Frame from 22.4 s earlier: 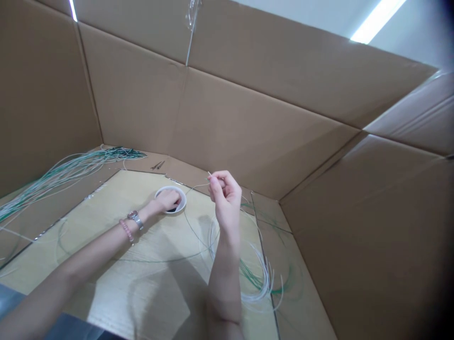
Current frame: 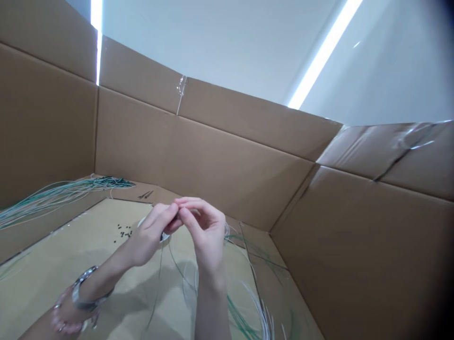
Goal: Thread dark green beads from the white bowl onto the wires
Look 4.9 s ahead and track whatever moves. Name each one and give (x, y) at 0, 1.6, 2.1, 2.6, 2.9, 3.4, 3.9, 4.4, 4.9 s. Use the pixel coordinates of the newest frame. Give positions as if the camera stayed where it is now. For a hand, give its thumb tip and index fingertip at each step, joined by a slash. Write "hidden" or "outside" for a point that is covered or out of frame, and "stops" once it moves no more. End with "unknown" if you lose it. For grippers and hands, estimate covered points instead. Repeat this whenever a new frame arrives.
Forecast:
thin green wire: (158, 283) (121, 305) (120, 304) (136, 320) outside outside (168, 308) (153, 285) (148, 287)
right hand: (179, 208)/(177, 210) (187, 193)/(187, 196) (185, 192)/(185, 195) (182, 198)/(178, 198) (185, 199)/(183, 205) (187, 203)/(185, 207) (175, 209)/(173, 219) (176, 208)/(171, 215) (166, 211)/(168, 210)

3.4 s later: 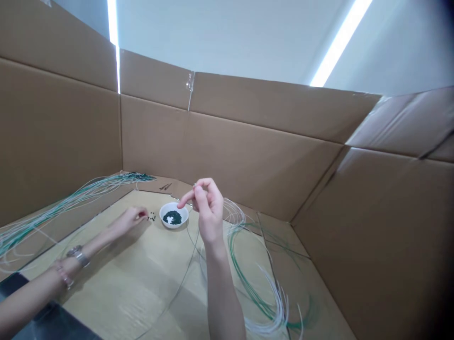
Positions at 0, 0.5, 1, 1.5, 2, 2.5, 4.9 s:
thin green wire: (183, 279) (181, 256) (170, 241) (166, 241) (173, 234) (173, 236) (180, 240)
right hand: (195, 183)/(194, 188) (184, 188)/(184, 197) (186, 189)/(182, 194) (178, 190)/(179, 190) (184, 196)/(183, 196) (182, 197)/(182, 195) (199, 185)/(199, 186)

